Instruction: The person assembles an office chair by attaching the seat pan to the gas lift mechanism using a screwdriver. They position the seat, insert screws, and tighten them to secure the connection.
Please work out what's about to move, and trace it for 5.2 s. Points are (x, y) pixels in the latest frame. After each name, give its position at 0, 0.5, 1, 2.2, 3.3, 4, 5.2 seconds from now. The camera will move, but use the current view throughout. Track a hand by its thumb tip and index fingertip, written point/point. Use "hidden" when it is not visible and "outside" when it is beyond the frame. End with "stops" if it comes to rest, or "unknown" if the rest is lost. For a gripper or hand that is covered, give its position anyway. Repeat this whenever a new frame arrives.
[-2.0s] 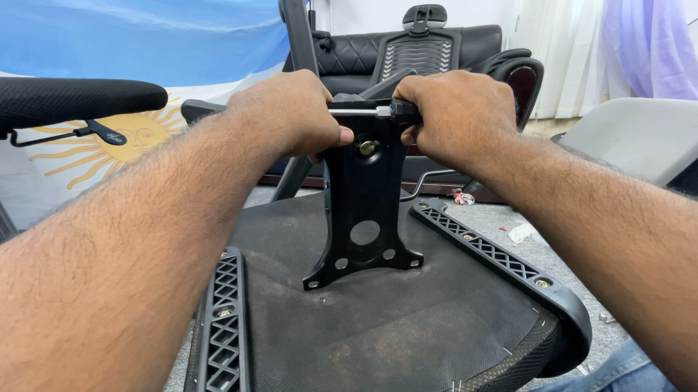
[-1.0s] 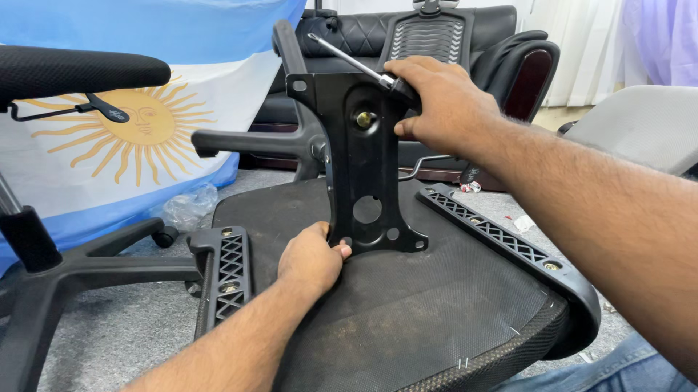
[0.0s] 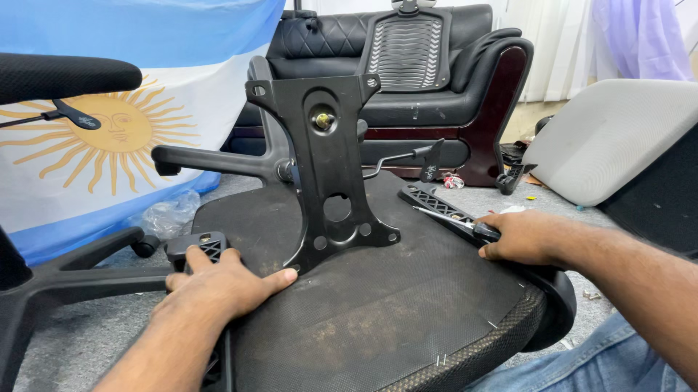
black-handled screwdriver: (473, 228) (492, 242) (448, 199) (422, 177) (516, 79) (483, 54) (479, 52)
chair base with gas lift and mounting plate: (325, 163) (325, 163) (325, 163) (357, 165) (439, 135) (441, 121) (432, 138)
black seat pan with armrests: (371, 283) (375, 289) (367, 297) (388, 288) stops
left hand: (292, 275)/(234, 258) (228, 292)/(229, 262) (298, 280)/(271, 260) (347, 220)/(335, 226) (415, 122)/(402, 133) (411, 99)/(401, 85) (400, 92)/(404, 84)
right hand: (481, 253)/(476, 224) (501, 271)/(493, 240) (472, 229)/(476, 226) (404, 199)/(421, 202) (489, 111)/(500, 109) (473, 84)/(490, 77) (465, 85)/(480, 84)

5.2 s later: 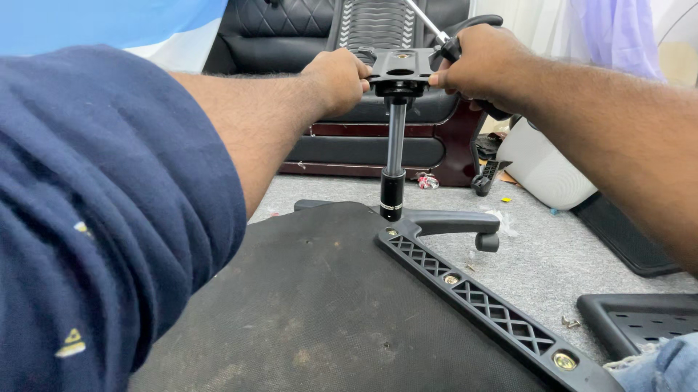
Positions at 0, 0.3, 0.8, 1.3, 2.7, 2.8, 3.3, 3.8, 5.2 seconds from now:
black-handled screwdriver: (449, 48) (456, 49) (477, 110) (445, 199) (460, 259) (456, 265) (455, 270) (475, 261) (473, 263)
black seat pan with armrests: (322, 316) (322, 316) (322, 316) (322, 316) (284, 310) (282, 306) (292, 288) (314, 283) (313, 291)
left hand: (365, 86)/(370, 76) (365, 79)/(369, 71) (373, 116)/(354, 67) (383, 197)/(375, 180) (138, 347)/(115, 293) (137, 351)/(113, 297) (146, 368)/(100, 318) (182, 387)/(147, 341) outside/(158, 354)
right hand: (433, 84)/(449, 84) (434, 80)/(443, 75) (443, 118)/(449, 115) (422, 193)/(424, 206) (448, 269)/(469, 218) (441, 267)/(443, 232) (440, 268)/(435, 244) (460, 263)/(454, 244) (463, 263)/(455, 247)

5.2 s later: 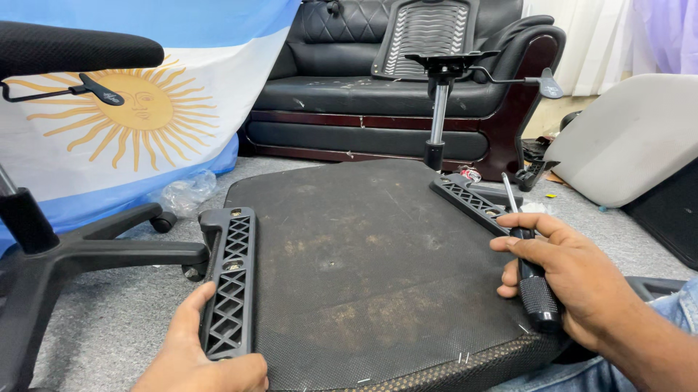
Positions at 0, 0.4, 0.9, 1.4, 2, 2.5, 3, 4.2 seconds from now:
black-handled screwdriver: (523, 242) (502, 249) (546, 216) (584, 184) (539, 141) (559, 149) (581, 153) (574, 156)
black seat pan with armrests: (365, 261) (342, 274) (334, 269) (335, 248) stops
left hand: (250, 364)/(233, 306) (250, 332)/(237, 274) (303, 294)/(290, 226) (467, 218)/(472, 165) (527, 211)/(535, 218) (546, 221)/(551, 211) (559, 239)/(562, 224) (566, 234)/(563, 228)
right hand: (513, 240)/(505, 227) (491, 249)/(483, 237) (548, 200)/(527, 189) (573, 155)/(522, 184) (532, 144)/(528, 169) (552, 152)/(570, 114) (577, 146)/(616, 53) (561, 120)/(608, 67)

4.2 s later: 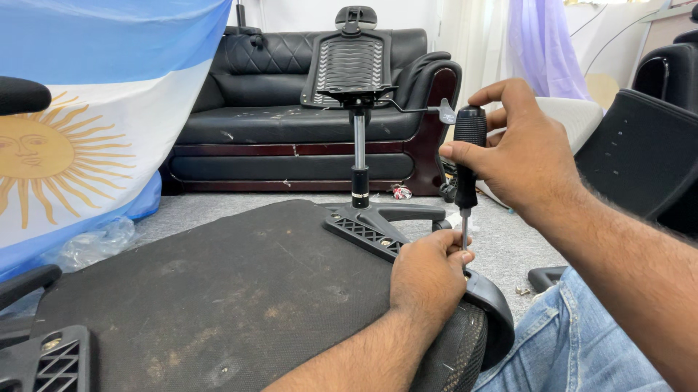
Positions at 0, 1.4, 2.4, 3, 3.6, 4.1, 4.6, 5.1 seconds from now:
black-handled screwdriver: (467, 183) (470, 190) (475, 190) (472, 191) (473, 190) (470, 186) (473, 184) (481, 186)
left hand: (470, 254)/(468, 247) (476, 262)/(470, 259) (477, 265)/(471, 264) (475, 265)/(471, 266) (476, 264)/(471, 262) (464, 258)/(465, 255) stops
right hand: (451, 153)/(482, 106) (455, 151)/(469, 118) (457, 149)/(478, 114) (454, 150)/(473, 111) (479, 166)/(487, 133) (470, 255)/(466, 249) (458, 237)/(458, 241) (465, 236)/(461, 244)

